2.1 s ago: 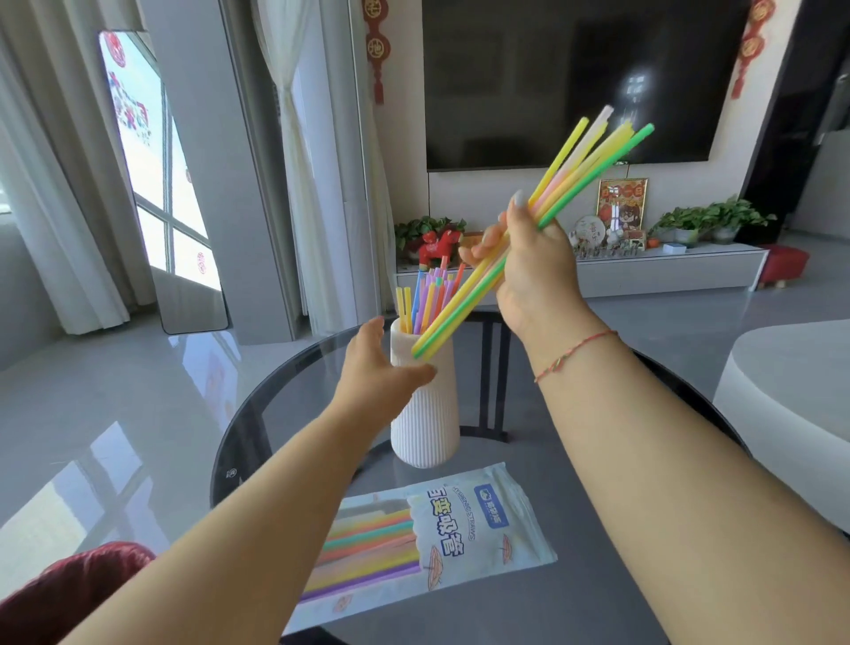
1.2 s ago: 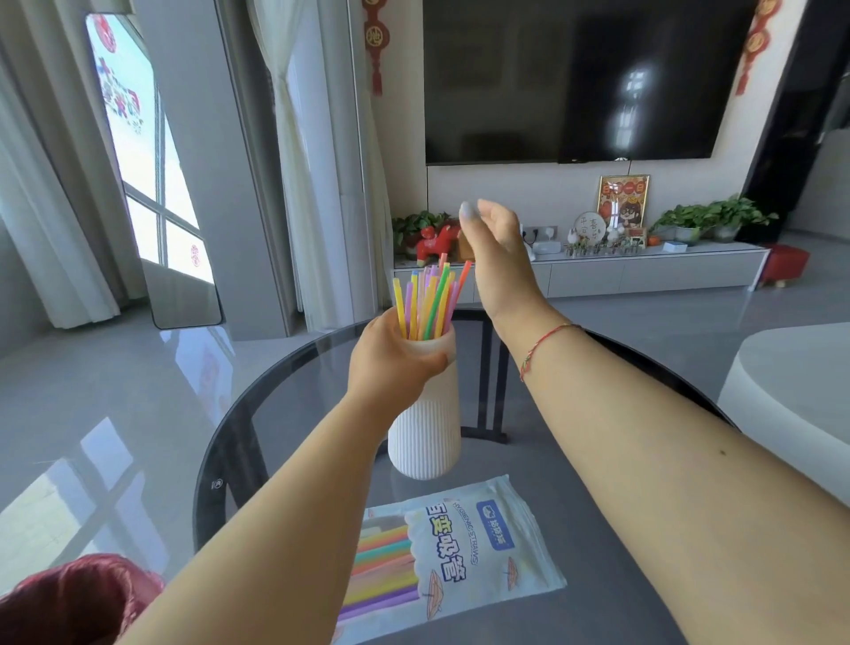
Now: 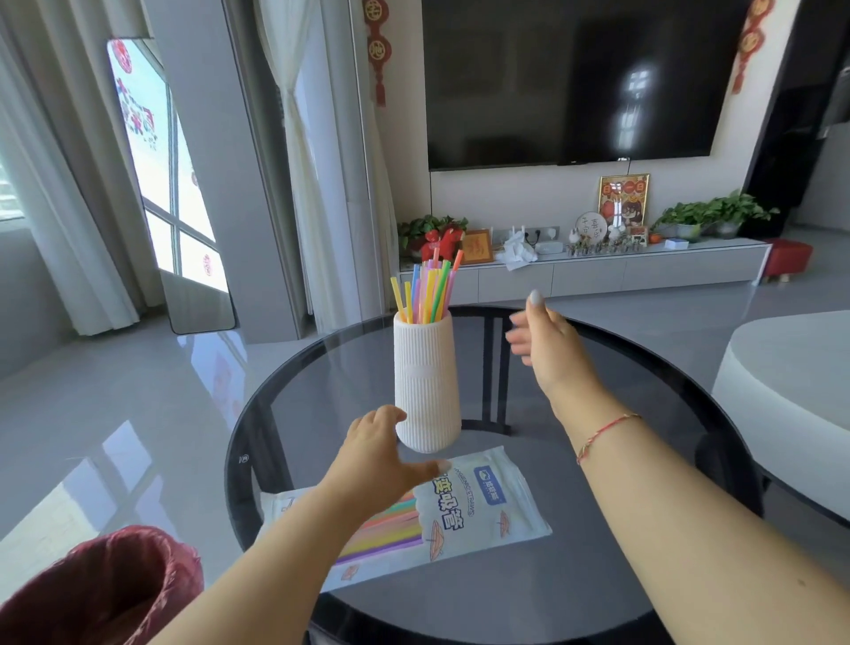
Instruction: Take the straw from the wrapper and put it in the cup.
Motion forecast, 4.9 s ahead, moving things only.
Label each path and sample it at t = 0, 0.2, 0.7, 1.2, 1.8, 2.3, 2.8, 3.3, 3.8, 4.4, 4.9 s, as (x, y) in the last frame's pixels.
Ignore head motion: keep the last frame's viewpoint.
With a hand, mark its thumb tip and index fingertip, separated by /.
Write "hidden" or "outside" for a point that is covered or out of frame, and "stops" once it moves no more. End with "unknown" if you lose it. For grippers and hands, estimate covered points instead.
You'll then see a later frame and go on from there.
light blue plastic straw wrapper: (405, 524) (405, 524) (409, 497) (382, 426) (394, 452) (397, 467) (389, 475) (388, 479) (395, 485) (394, 489) (399, 508)
bunch of yellow, blue, pink and teal straws: hidden hidden hidden hidden (537, 426) (534, 439) (531, 452) (537, 432) (537, 426) (546, 403) (579, 314)
left hand: (447, 459)/(404, 405) (456, 533)/(419, 438) (444, 542)/(439, 434) (426, 493)/(485, 390) (430, 506)/(436, 381) (427, 519)/(435, 396) (419, 524)/(426, 405) (418, 524)/(415, 406) (427, 529)/(422, 410) (422, 537)/(415, 420) (429, 557)/(426, 441)
right hand: (532, 291)/(506, 320) (541, 368)/(529, 415) (551, 396)/(527, 429) (548, 433)/(510, 449) (553, 402)/(524, 440) (528, 418)/(519, 439) (527, 427)/(527, 442) (557, 402)/(558, 419) (564, 390)/(537, 399) (562, 360)/(548, 371) (591, 252)/(572, 270)

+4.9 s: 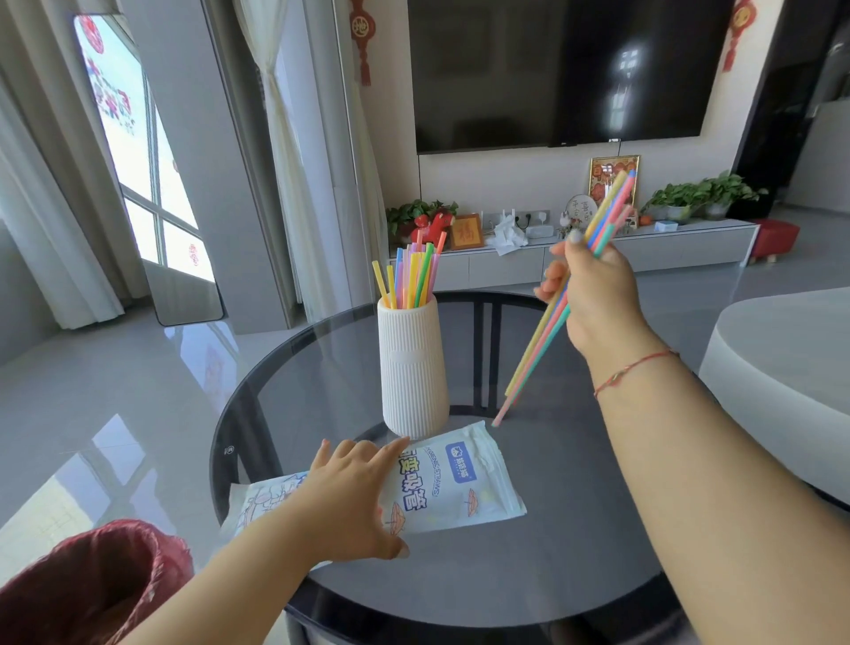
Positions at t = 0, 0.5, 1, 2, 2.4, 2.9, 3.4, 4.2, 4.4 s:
light blue plastic straw wrapper: (385, 495) (386, 504) (386, 504) (386, 504) (386, 504) (386, 504) (386, 504) (388, 477) (387, 465)
bunch of yellow, blue, pink and teal straws: (564, 295) (486, 287) (491, 185) (413, 277) (412, 290) hidden hidden hidden hidden
left hand: (415, 542)/(411, 427) (373, 366)/(420, 406) (415, 331)/(380, 305) (442, 329)/(405, 304) (442, 333)/(404, 314) (422, 374)/(365, 344) (428, 535)/(409, 427) (417, 510)/(424, 411) (419, 501)/(432, 399)
right hand: (576, 231)/(556, 250) (485, 213)/(468, 239) (483, 133)/(462, 163) (399, 194)/(400, 179) (402, 224)/(400, 217) (495, 280)/(462, 297) (518, 402)/(512, 442) (533, 408)/(517, 432) (542, 414)/(528, 431)

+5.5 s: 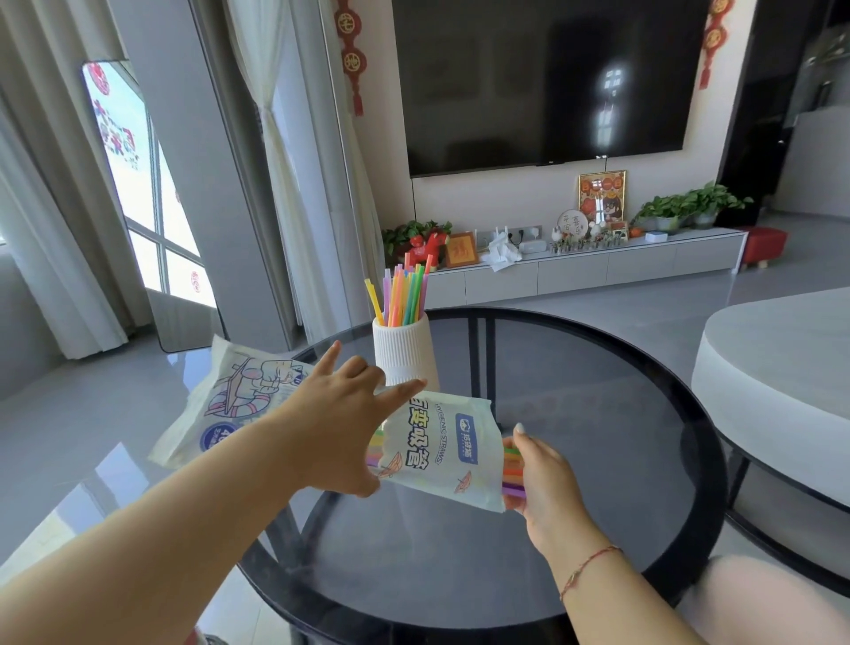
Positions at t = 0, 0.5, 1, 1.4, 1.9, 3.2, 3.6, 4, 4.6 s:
light blue plastic straw wrapper: (348, 426) (352, 419) (349, 422) (365, 439) (378, 462) (383, 475) (397, 478) (396, 494) (402, 514)
bunch of green and yellow straws: (511, 463) (513, 464) (516, 464) (517, 429) (521, 422) (521, 401) (528, 413) (560, 344) (493, 307)
left hand: (391, 477)/(431, 373) (392, 470)/(446, 365) (392, 465)/(429, 350) (401, 480)/(395, 359) (412, 499)/(389, 380) (410, 514)/(380, 402) (422, 520)/(395, 403) (424, 529)/(406, 424) (398, 380)/(439, 413)
right hand: (514, 426)/(497, 449) (503, 435)/(489, 459) (511, 425)/(497, 448) (519, 391)/(511, 416) (527, 401)/(507, 416) (556, 347)/(532, 357) (509, 389)/(490, 396) (556, 302)/(537, 311) (478, 260)/(462, 271)

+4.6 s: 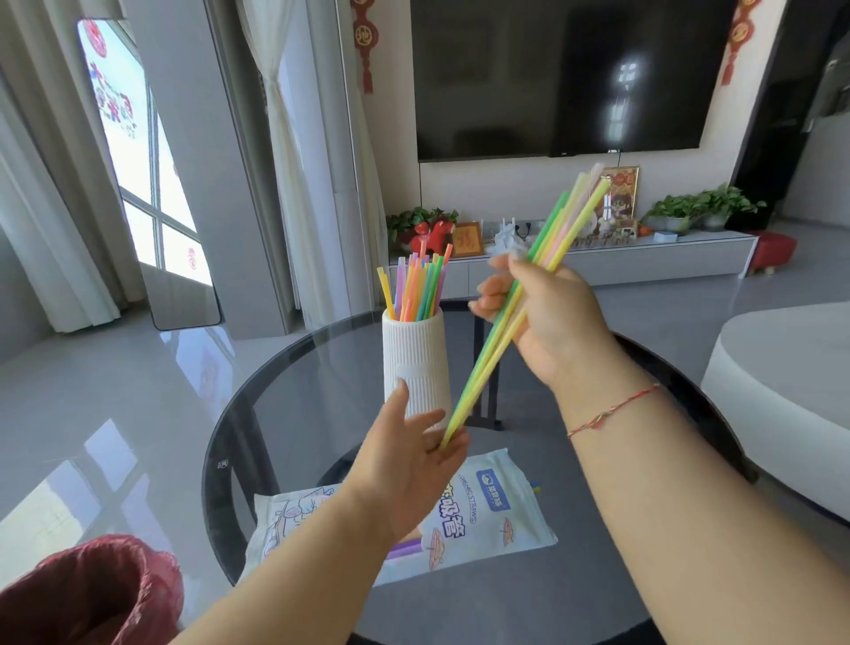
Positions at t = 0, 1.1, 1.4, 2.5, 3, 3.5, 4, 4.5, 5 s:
light blue plastic straw wrapper: (405, 525) (405, 525) (405, 525) (407, 515) (396, 435) (387, 407) (379, 403) (385, 415) (386, 427)
bunch of green and yellow straws: (521, 306) (413, 290) (408, 305) hidden hidden hidden hidden hidden hidden
bunch of purple, orange and yellow straws: hidden (375, 540) (375, 540) (395, 528) (399, 454) (399, 433) (404, 436) (419, 435) (464, 439)
left hand: (410, 381)/(451, 417) (444, 323)/(410, 306) (445, 326)/(411, 312) (415, 586)/(407, 451) (391, 484)/(431, 360) (384, 448)/(448, 351) (378, 448)/(438, 349) (386, 457)/(431, 354) (383, 470)/(399, 370)
right hand: (508, 253)/(490, 264) (421, 186)/(447, 171) (388, 249)/(387, 240) (530, 469)/(521, 447) (568, 425)/(533, 436) (548, 427)/(521, 440) (544, 431)/(530, 473) (550, 419)/(546, 448) (559, 403)/(532, 425)

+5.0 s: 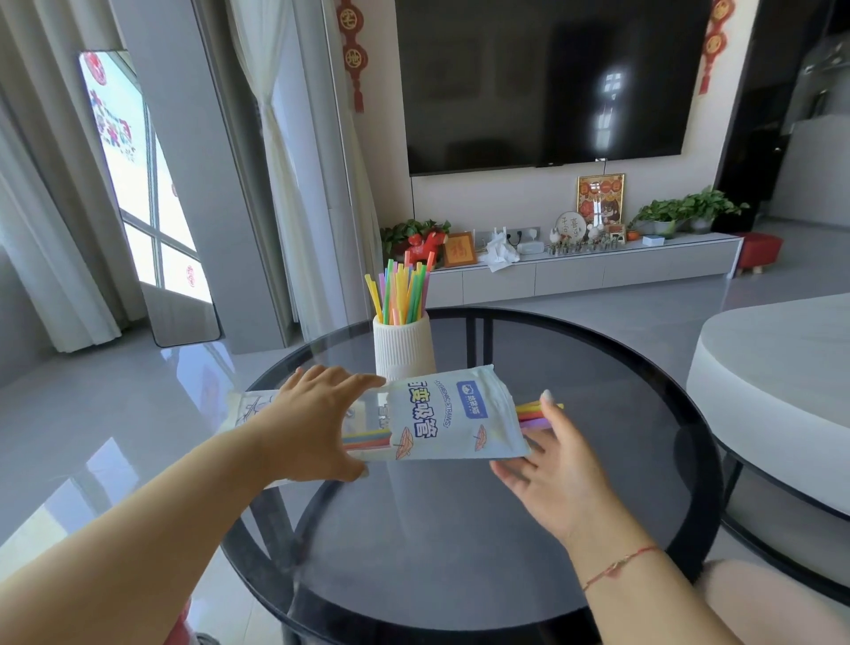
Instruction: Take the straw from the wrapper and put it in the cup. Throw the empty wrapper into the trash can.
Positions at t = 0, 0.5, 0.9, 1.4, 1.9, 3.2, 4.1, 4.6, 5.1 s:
light blue plastic straw wrapper: (376, 423) (385, 463) (388, 504) (410, 514) (410, 514) (410, 514) (410, 514) (414, 477) (473, 397)
bunch of purple, orange and yellow straws: (445, 428) (529, 413) (565, 356) (484, 332) (466, 207) (396, 309) hidden hidden hidden
left hand: (373, 460)/(387, 369) (381, 507)/(392, 415) (387, 546)/(396, 451) (408, 432)/(435, 412) (415, 336)/(372, 304) (429, 336)/(399, 318) (423, 448)/(416, 434) (452, 494)/(450, 481) (469, 325)/(460, 281)
right hand: (532, 394)/(509, 415) (580, 358)/(560, 367) (609, 273)/(586, 289) (495, 261)/(478, 280) (471, 153)/(453, 177) (377, 260)/(370, 238) (513, 395)/(523, 414) (531, 426)/(532, 436) (508, 320)/(501, 298)

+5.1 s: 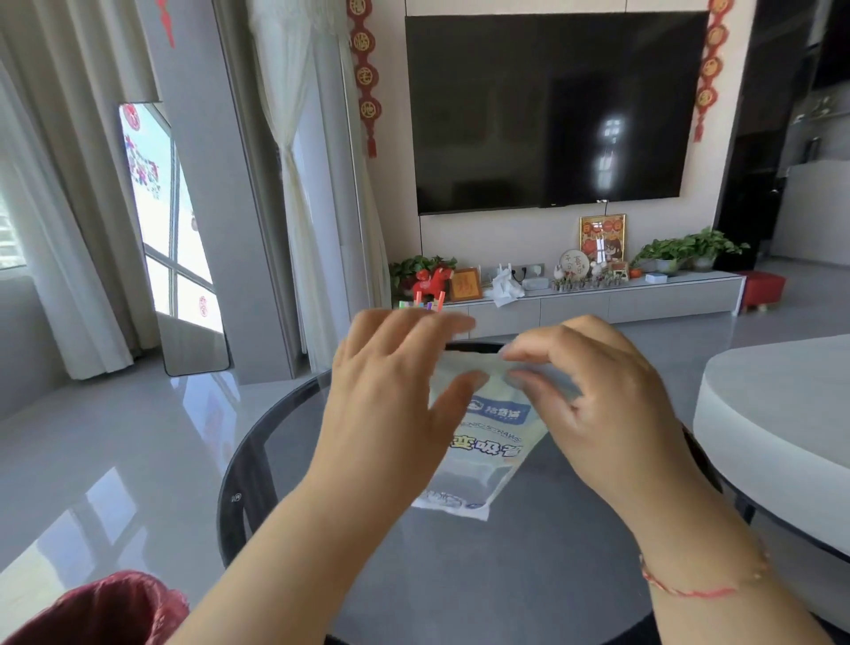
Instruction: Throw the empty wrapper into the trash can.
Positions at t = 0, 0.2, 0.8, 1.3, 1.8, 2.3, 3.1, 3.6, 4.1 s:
light blue plastic straw wrapper: (478, 432) (467, 439) (475, 448) (474, 448) (464, 452) (449, 463) (249, 464) (29, 582) outside
left hand: (474, 367)/(467, 327) (452, 375)/(452, 375) (460, 395)/(454, 400) (447, 400)/(447, 407) (435, 411)/(431, 414) (431, 431)/(436, 435) (90, 512)/(82, 539) outside outside
right hand: (509, 363)/(503, 344) (511, 384)/(511, 361) (508, 400)/(511, 397) (511, 401)/(519, 405) (500, 409)/(505, 414) (457, 424)/(457, 432) (331, 464)/(330, 419) (286, 506)/(280, 471) (284, 501)/(283, 465)

